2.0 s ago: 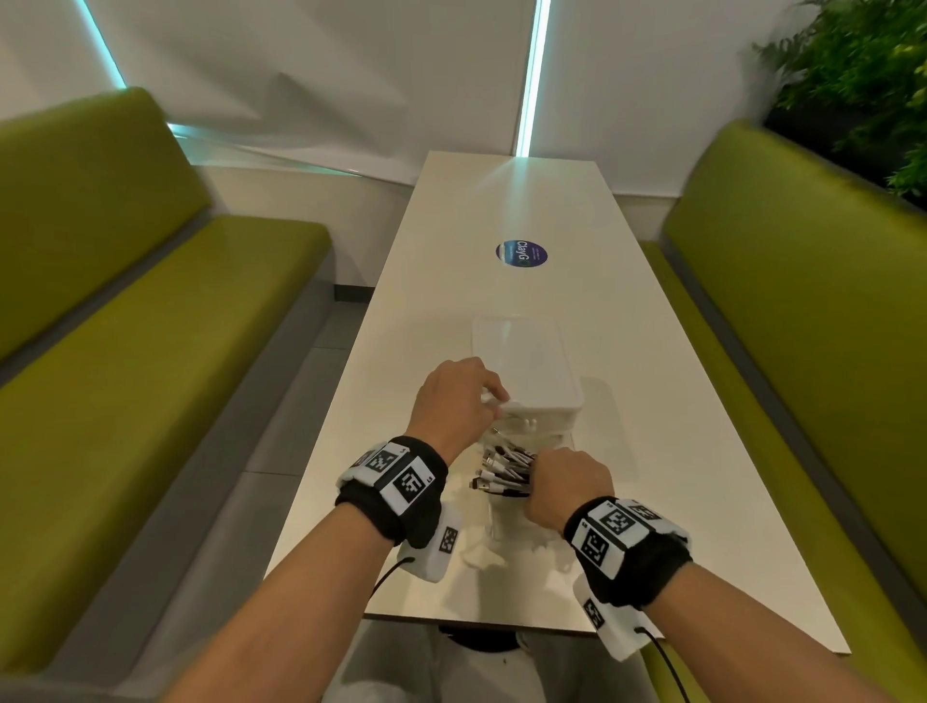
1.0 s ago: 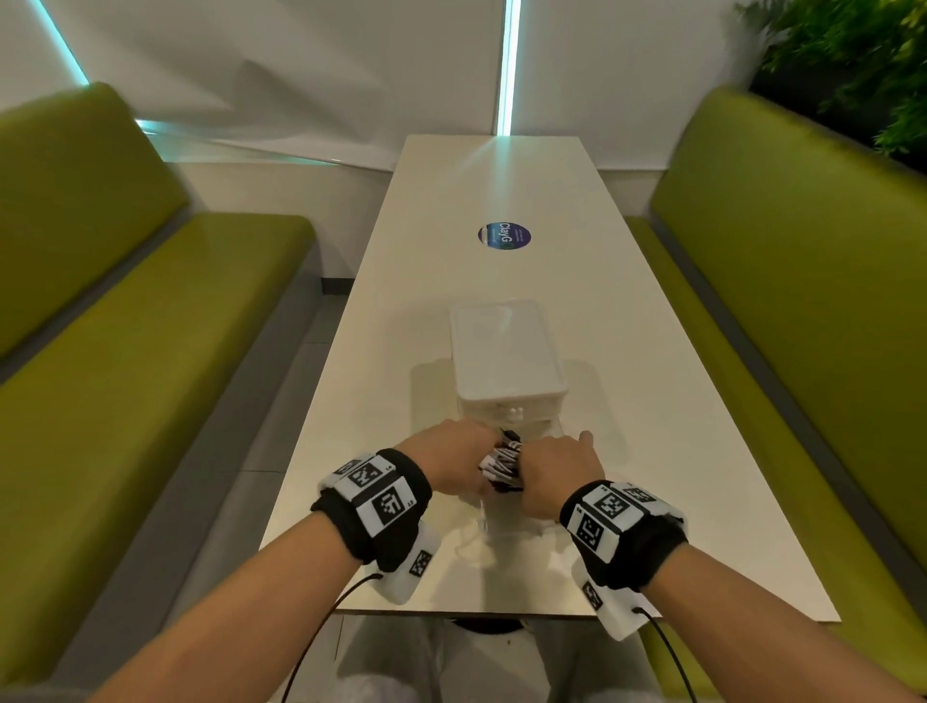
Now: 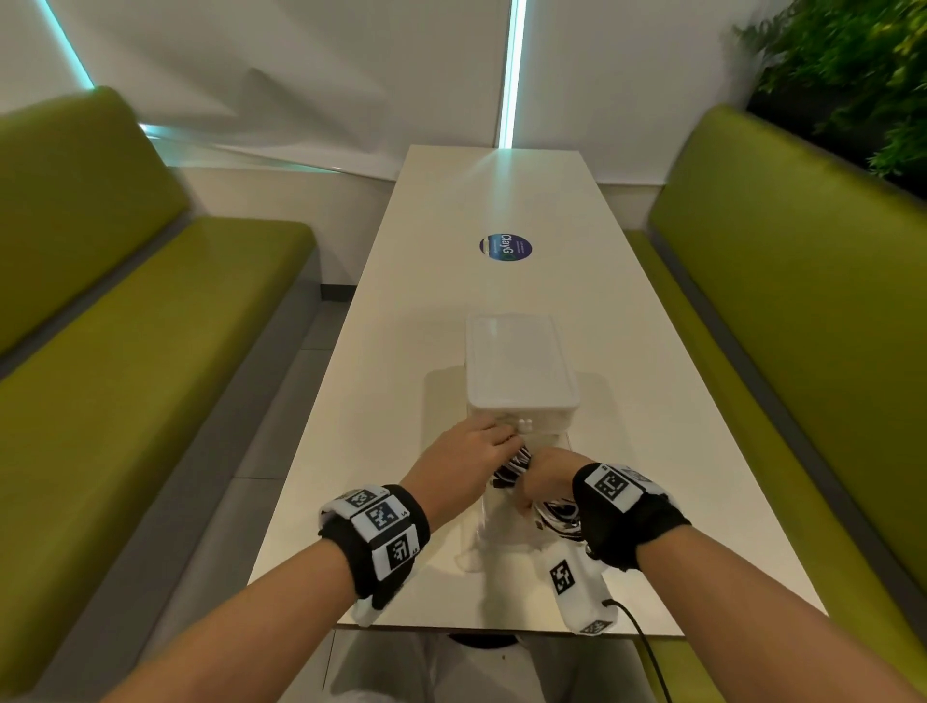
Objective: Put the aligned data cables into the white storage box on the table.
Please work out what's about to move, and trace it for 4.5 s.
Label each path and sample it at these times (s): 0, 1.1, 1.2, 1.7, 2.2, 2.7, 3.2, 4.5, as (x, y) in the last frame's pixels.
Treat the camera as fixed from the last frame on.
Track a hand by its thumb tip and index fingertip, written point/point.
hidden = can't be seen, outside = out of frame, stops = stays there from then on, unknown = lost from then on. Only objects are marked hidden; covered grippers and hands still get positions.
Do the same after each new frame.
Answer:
bundle of black and white data cables: (521, 475) (515, 457) (515, 455) (519, 453) (523, 453) (524, 462) (517, 464) (512, 460)
left hand: (486, 458)/(515, 452) (490, 490)/(513, 432) (478, 488)/(513, 431) (480, 479)/(510, 424) (493, 484)/(511, 445) (491, 471)/(517, 429) (507, 461)/(522, 452) (500, 474)/(507, 442)
right hand: (519, 510)/(523, 494) (524, 487)/(525, 487) (522, 487)/(522, 488) (505, 487)/(510, 469) (510, 498)/(525, 446) (506, 477)/(536, 461) (504, 482)/(535, 458) (519, 490)/(514, 447)

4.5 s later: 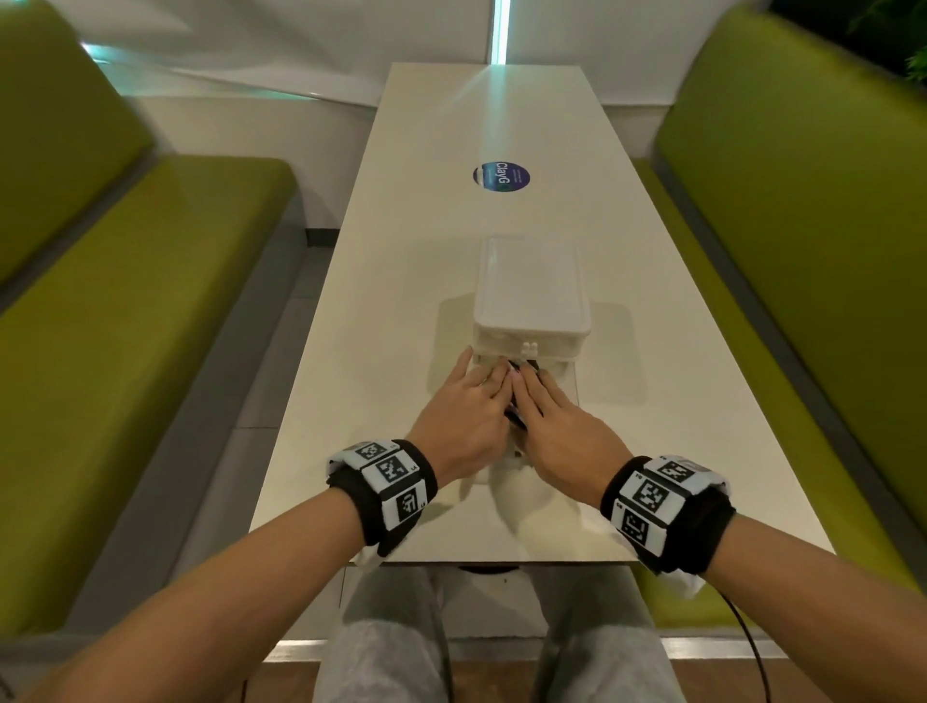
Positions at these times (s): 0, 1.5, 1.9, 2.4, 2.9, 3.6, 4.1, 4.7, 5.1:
bundle of black and white data cables: (514, 399) (512, 376) (510, 374) (509, 369) (505, 369) (502, 370) (501, 373) (492, 369) (504, 367)
clear plastic drawer: (514, 442) (514, 442) (514, 442) (514, 442) (499, 398) (491, 389) (494, 392) (487, 381) (505, 376)
white storage box: (530, 294) (533, 287) (532, 287) (525, 284) (513, 281) (515, 286) (507, 289) stops
left hand: (502, 413)/(509, 381) (494, 362)/(503, 298) (493, 364)/(504, 300) (479, 357)/(505, 303) (481, 357)/(497, 303) (470, 350)/(491, 302) (469, 355)/(489, 304) (464, 347)/(481, 301) (479, 401)/(481, 303)
right hand: (522, 429)/(515, 386) (523, 412)/(506, 385) (515, 418)/(511, 389) (510, 400)/(504, 370) (529, 416)/(516, 373) (518, 402)/(513, 370) (521, 409)/(511, 373) (522, 395)/(511, 384) (531, 388)/(516, 366)

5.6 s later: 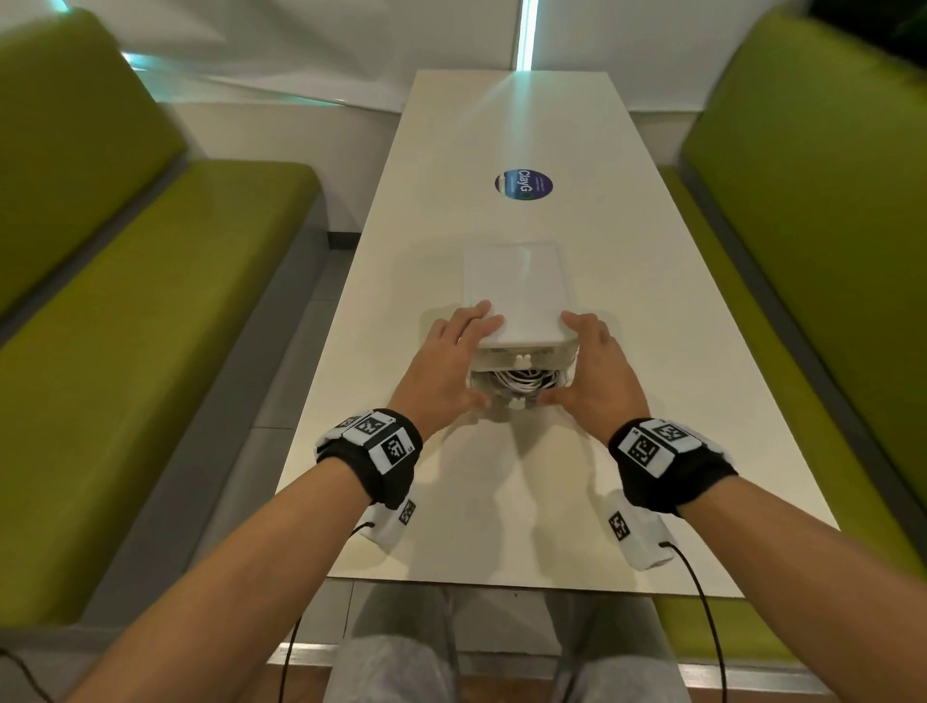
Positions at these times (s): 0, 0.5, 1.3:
left hand: (489, 405)/(494, 321) (503, 390)/(495, 321) (481, 385)/(494, 316)
right hand: (536, 400)/(566, 320) (521, 380)/(564, 320) (525, 381)/(564, 319)

